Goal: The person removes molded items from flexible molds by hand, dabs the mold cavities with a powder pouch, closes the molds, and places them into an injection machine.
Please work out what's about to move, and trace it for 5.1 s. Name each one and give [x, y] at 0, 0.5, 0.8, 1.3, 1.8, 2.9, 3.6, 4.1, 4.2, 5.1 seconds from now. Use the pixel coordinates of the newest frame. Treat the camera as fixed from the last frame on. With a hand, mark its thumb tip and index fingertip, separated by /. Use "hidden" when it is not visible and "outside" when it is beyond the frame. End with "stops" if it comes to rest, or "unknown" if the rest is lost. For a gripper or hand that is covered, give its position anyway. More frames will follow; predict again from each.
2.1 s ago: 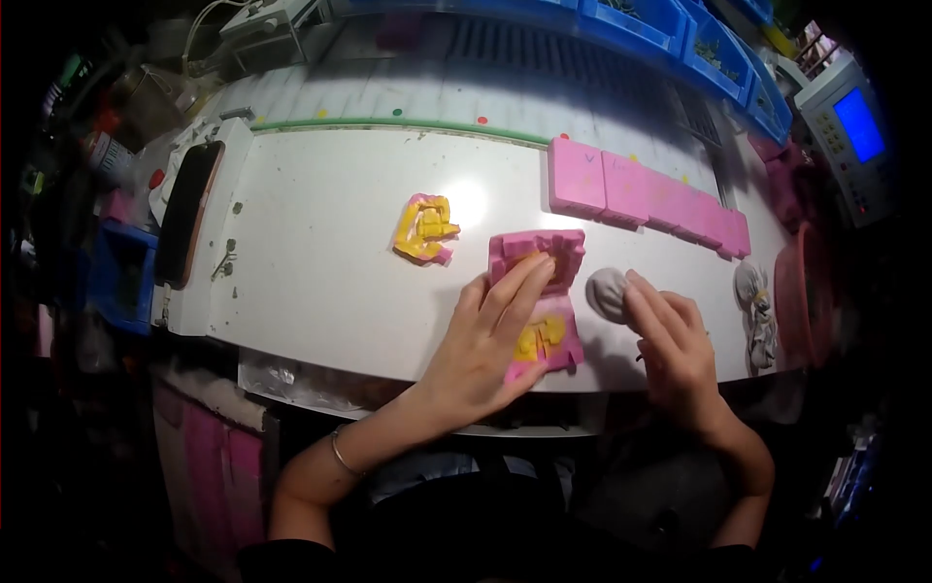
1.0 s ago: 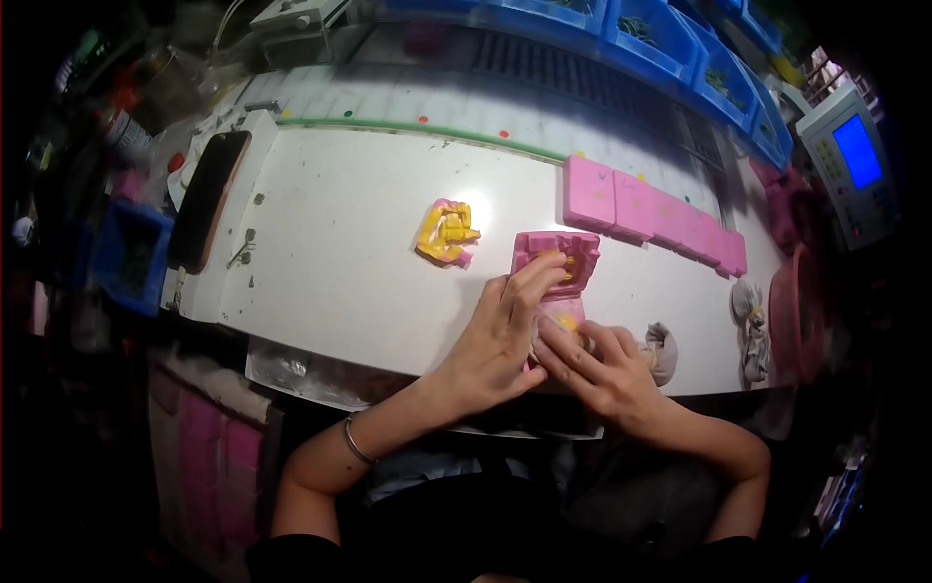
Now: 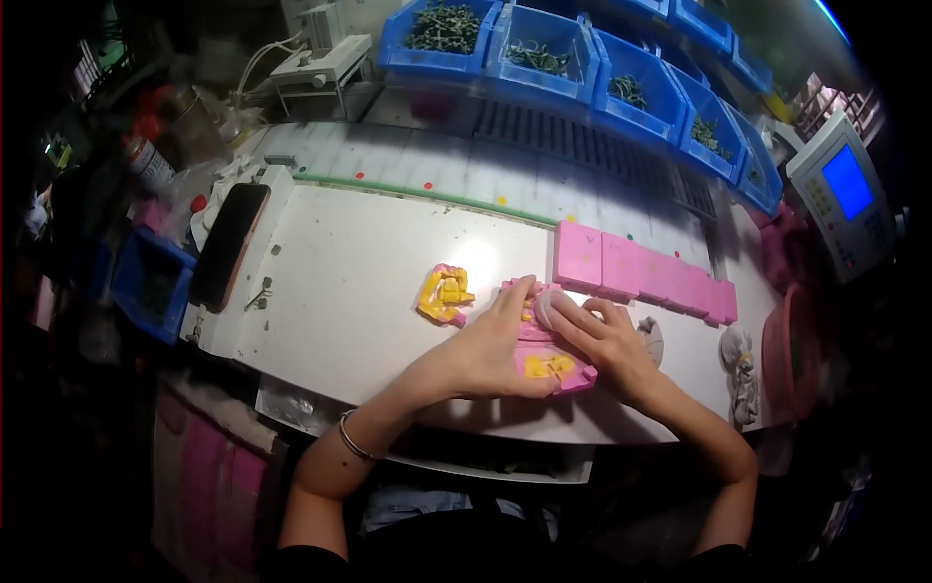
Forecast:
large pink mold with yellow cavities: [543, 340] [548, 340] [547, 347] [408, 386] [384, 378] [443, 372] [441, 371] [440, 375] [441, 374] [455, 374]
yellow and pink mold insert: [446, 294] [446, 294] [446, 294] [446, 294] [490, 340] [516, 365] [516, 365] [516, 365] [516, 365] [523, 353]
large tied cloth powder pouch: [597, 324] [593, 313] [595, 316] [597, 329] [597, 329] [604, 336] [593, 361] [577, 362] [576, 364] [627, 352]
left hand: [550, 383]/[529, 282] [554, 383]/[524, 276] [553, 389]/[527, 283] [417, 442]/[385, 324] [387, 432]/[358, 320] [439, 416]/[414, 309] [437, 418]/[414, 311] [439, 418]/[414, 314] [443, 423]/[412, 314] [466, 431]/[422, 303]
right hand: [574, 346]/[553, 310] [563, 348]/[535, 316] [569, 346]/[541, 317] [515, 323]/[500, 281] [516, 362]/[481, 339] [582, 345]/[570, 306] [561, 381]/[540, 343] [546, 386]/[517, 351] [544, 383]/[513, 349] [543, 369]/[544, 317]

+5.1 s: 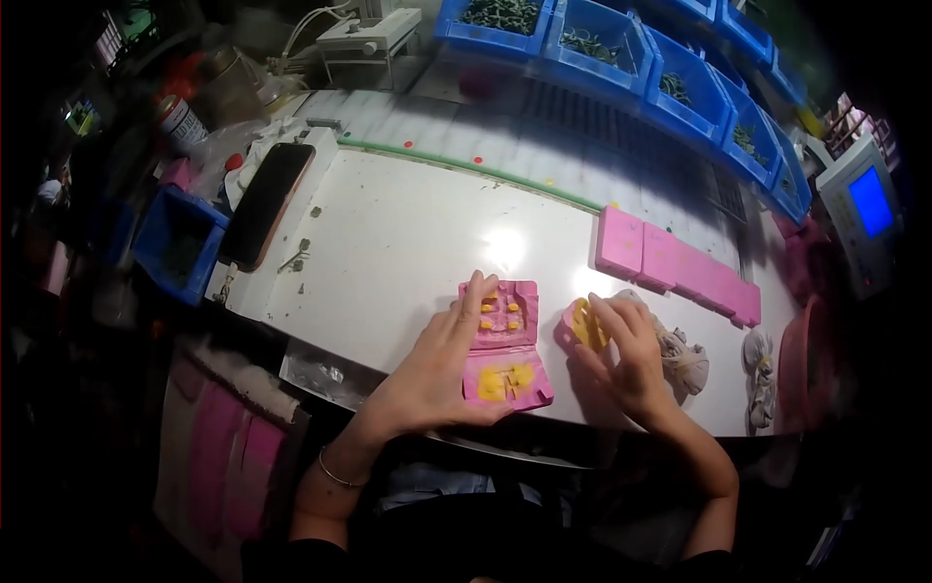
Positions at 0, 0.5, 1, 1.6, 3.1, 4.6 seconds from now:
large pink mold with yellow cavities: [504, 347] [497, 351] [525, 347] [536, 360] [542, 378] [551, 384]
yellow and pink mold insert: [585, 325] [486, 321] [516, 337] [544, 338] [532, 317] [552, 319]
left hand: [508, 406]/[477, 272] [513, 380]/[462, 265] [501, 348]/[496, 325] [534, 355]/[527, 340] [535, 378]/[532, 316] [543, 379]/[540, 324]
right hand: [584, 350]/[592, 297] [520, 354]/[504, 321] [526, 349]/[533, 320] [542, 353]/[543, 342] [546, 356]/[548, 330] [558, 380]/[550, 318]

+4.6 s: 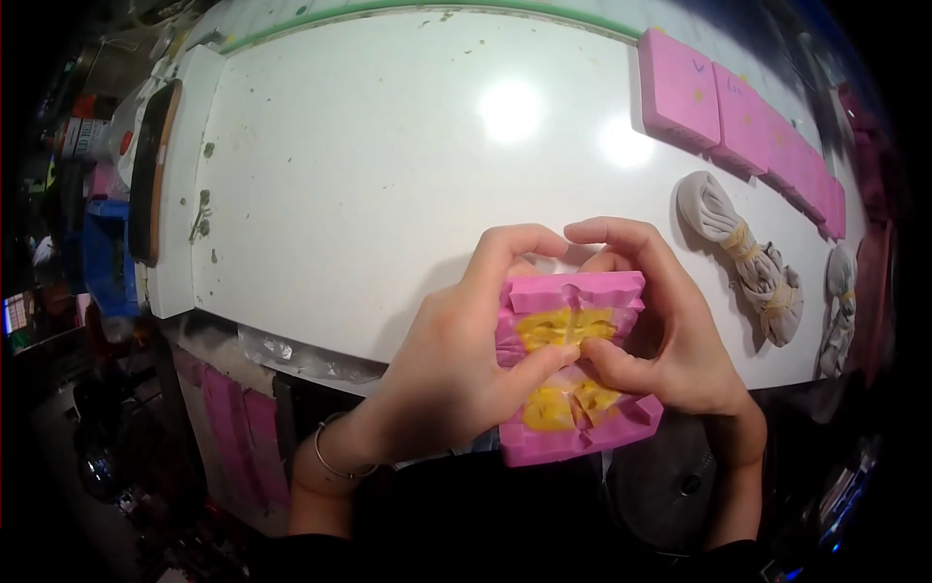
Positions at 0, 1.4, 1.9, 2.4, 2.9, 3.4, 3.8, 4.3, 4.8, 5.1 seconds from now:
large pink mold with yellow cavities: [577, 367] [583, 370] [583, 371] [588, 362] [590, 355] [611, 376] [635, 366] [587, 334] [515, 275] [595, 299]
left hand: [563, 356]/[554, 250] [565, 362]/[559, 249] [570, 363]/[561, 248] [571, 356]/[565, 258] [568, 362]/[562, 292] [558, 442]/[598, 342] [595, 380]/[600, 328] [574, 343]/[559, 291] [380, 236]/[528, 200] [439, 234]/[624, 228]
right hand: [591, 357]/[574, 235] [603, 360]/[576, 220] [606, 359]/[576, 220] [601, 342]/[578, 233] [636, 384]/[648, 289] [647, 389]/[680, 345] [718, 381]/[749, 318] unknown

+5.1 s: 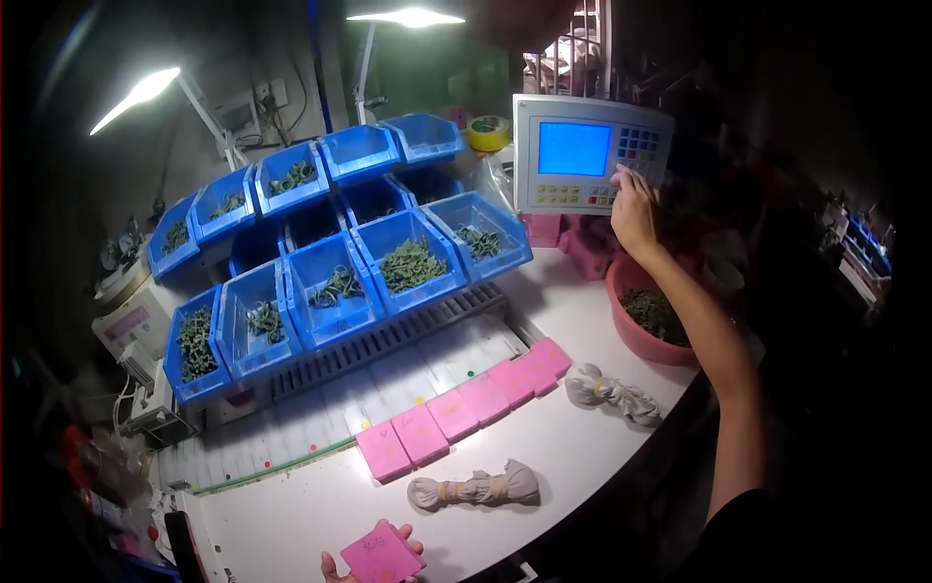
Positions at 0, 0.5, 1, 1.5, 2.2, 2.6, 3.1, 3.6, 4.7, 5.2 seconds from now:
large pink mold with yellow cavities: [382, 557] [353, 558] [339, 562] [336, 555] [174, 443] [177, 444] hidden hidden hidden hidden
wide pink mold marked V: [383, 452] [383, 452] [383, 452] [383, 452] [383, 452] [383, 452] [383, 452] [265, 496] [242, 502] [242, 502]
wide pink mold with blue writing: [419, 434] [419, 434] [419, 434] [419, 434] [419, 434] [419, 434] [419, 434] [300, 484] [270, 494] [270, 494]
medium pink mold with yellow spot: [453, 415] [453, 415] [453, 415] [453, 415] [453, 415] [453, 415] [453, 415] [334, 471] [295, 483] [295, 483]
medium pink mold: [484, 398] [484, 398] [484, 398] [484, 398] [484, 398] [484, 398] [484, 398] [363, 459] [323, 473] [323, 473]
narrow pink mold with yellow spot: [511, 383] [511, 383] [511, 383] [511, 383] [511, 383] [511, 383] [511, 383] [385, 449] [348, 463] [348, 463]
small pink mold with blue cavity: [534, 373] [534, 373] [534, 373] [534, 373] [534, 373] [534, 373] [534, 373] [410, 441] [384, 457] [384, 457]
small pink mold with orange cavity: [552, 359] [552, 359] [552, 359] [552, 359] [552, 359] [552, 359] [553, 356] [432, 427] [323, 499] [331, 523]
left hand: [316, 559]/[376, 531] [310, 560]/[352, 540] [300, 565]/[337, 543] [300, 550]/[335, 535] [187, 450]/[163, 440] [209, 449]/[192, 435] [350, 475]/[337, 448] [341, 505]/[319, 478] [295, 498]/[341, 489] [285, 502]/[339, 489]
right hand: [622, 192]/[616, 181] [617, 203]/[612, 195] [625, 206]/[619, 195] [624, 198]/[618, 191] [613, 221]/[609, 213] [552, 357]/[544, 339] [552, 362]/[543, 342] [448, 451]/[422, 405] [368, 546]/[329, 517] [382, 551]/[343, 550]

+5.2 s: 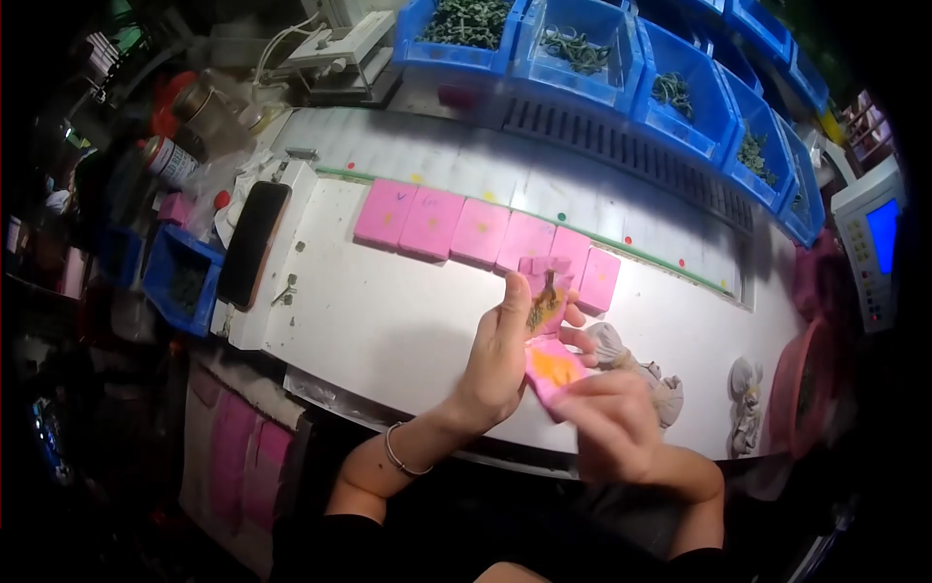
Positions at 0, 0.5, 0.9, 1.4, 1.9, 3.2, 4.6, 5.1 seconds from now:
large tied cloth powder pouch: [633, 372] [633, 372] [633, 372] [633, 372] [633, 372] [633, 372] [619, 346] [621, 348]
small pink mold with orange cavity: [550, 338] [560, 373] [559, 376] [561, 402] [548, 401] [593, 365] [566, 361] [571, 356]
green molded wax piece: [543, 303] [571, 341] [572, 348] [574, 337] [563, 352] hidden hidden hidden
left hand: [507, 271]/[574, 296] [553, 293]/[589, 359] [560, 294]/[590, 370] [583, 364]/[589, 354] [563, 365]/[574, 353] [558, 298]/[596, 326] [553, 290]/[583, 328] [567, 287]/[591, 328]
right hand: [578, 410]/[562, 396] [599, 333]/[595, 320] [598, 349]/[600, 353] [601, 356]/[608, 333] [597, 368]/[593, 381] [630, 364]/[616, 351] [596, 368]/[583, 333] [597, 366]/[584, 336]

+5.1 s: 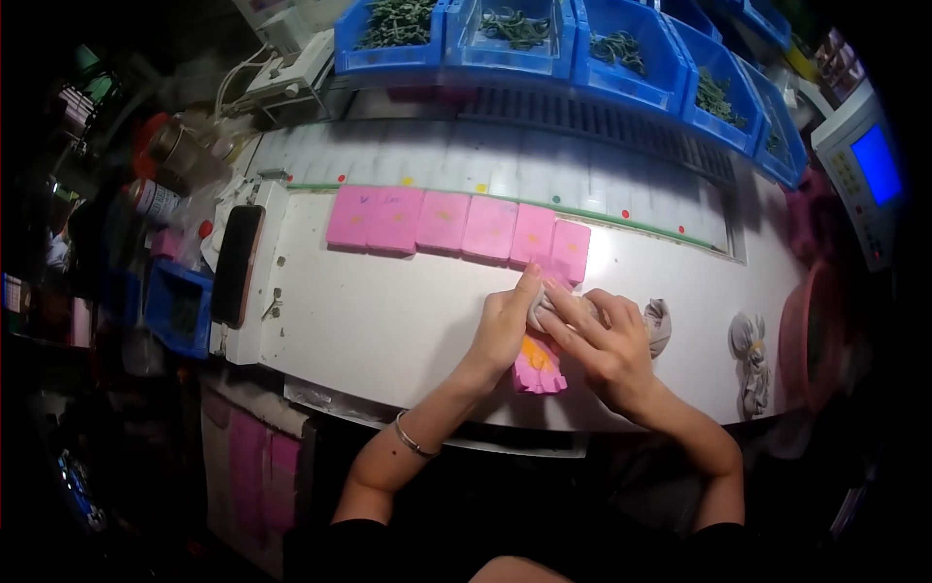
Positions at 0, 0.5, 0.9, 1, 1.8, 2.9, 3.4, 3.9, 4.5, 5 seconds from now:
large tied cloth powder pouch: [600, 318] [601, 326] [607, 349] [602, 360] [639, 341] stops
small pink mold with blue cavity: [569, 251] [569, 251] [569, 251] [569, 251] [569, 251] [569, 251] [569, 251] [567, 247] [522, 300] [528, 342]
small pink mold with orange cavity: [540, 331] [549, 326] [552, 326] [555, 326] [593, 338] [437, 297] [281, 128] [283, 129] [283, 129] hidden
left hand: [527, 261]/[562, 301] [535, 264]/[565, 293] [548, 278]/[557, 263] [555, 281]/[562, 264] [597, 332]/[596, 298] [409, 267]/[444, 268] [292, 132]/[281, 134] [346, 135]/[334, 121] [493, 245]/[547, 274] [511, 263]/[553, 321]
right hand: [572, 338]/[551, 309] [576, 348]/[554, 317] [596, 386]/[563, 338] [593, 390]/[558, 344] [630, 333]/[621, 313] [883, 247]/[877, 248] [712, 239]/[707, 220] [567, 281]/[579, 207] [518, 365]/[537, 318] [558, 294]/[557, 292]

